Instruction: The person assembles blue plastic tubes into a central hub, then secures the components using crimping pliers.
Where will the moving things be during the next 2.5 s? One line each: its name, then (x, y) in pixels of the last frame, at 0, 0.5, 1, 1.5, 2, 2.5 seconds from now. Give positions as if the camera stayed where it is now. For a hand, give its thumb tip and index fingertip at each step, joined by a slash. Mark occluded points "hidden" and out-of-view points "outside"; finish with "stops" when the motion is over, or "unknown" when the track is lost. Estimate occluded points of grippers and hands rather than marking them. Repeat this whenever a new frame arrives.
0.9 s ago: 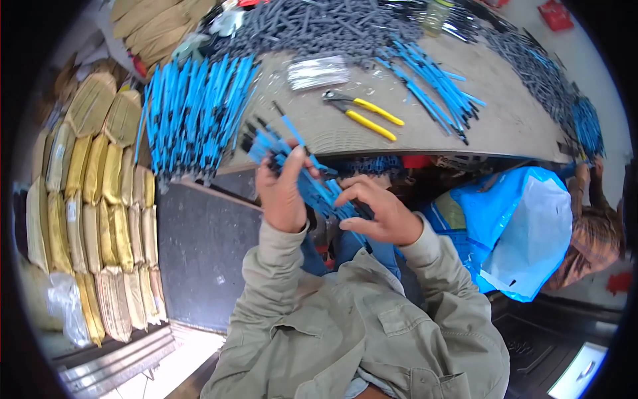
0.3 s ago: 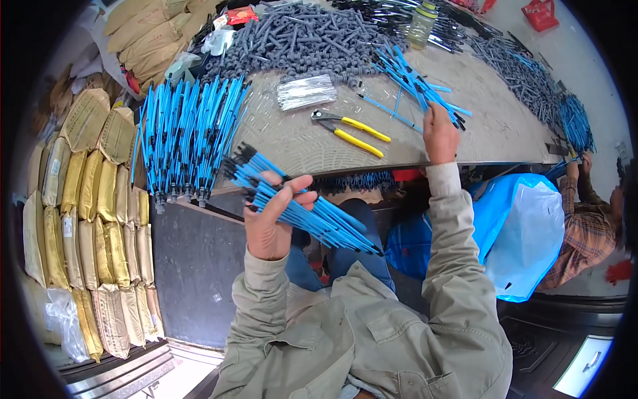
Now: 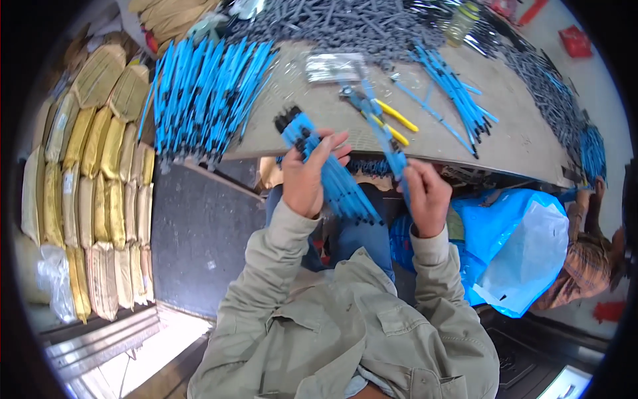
bundle of blue tubes with black tips: (327, 168) (304, 164) (344, 190) (354, 203) (357, 202) (325, 202)
blue tube with black fittings: (387, 138) (332, 147) hidden hidden hidden hidden
left hand: (326, 141)/(329, 135) (316, 152)/(314, 137) (360, 213)/(363, 195) (367, 230)/(372, 216) (368, 229)/(372, 213) (355, 266)/(365, 243)
right hand: (409, 169)/(409, 161) (360, 190)/(359, 182) (359, 208)/(358, 185) (349, 217)/(348, 203) (363, 214)/(357, 201) (356, 233)/(297, 199)

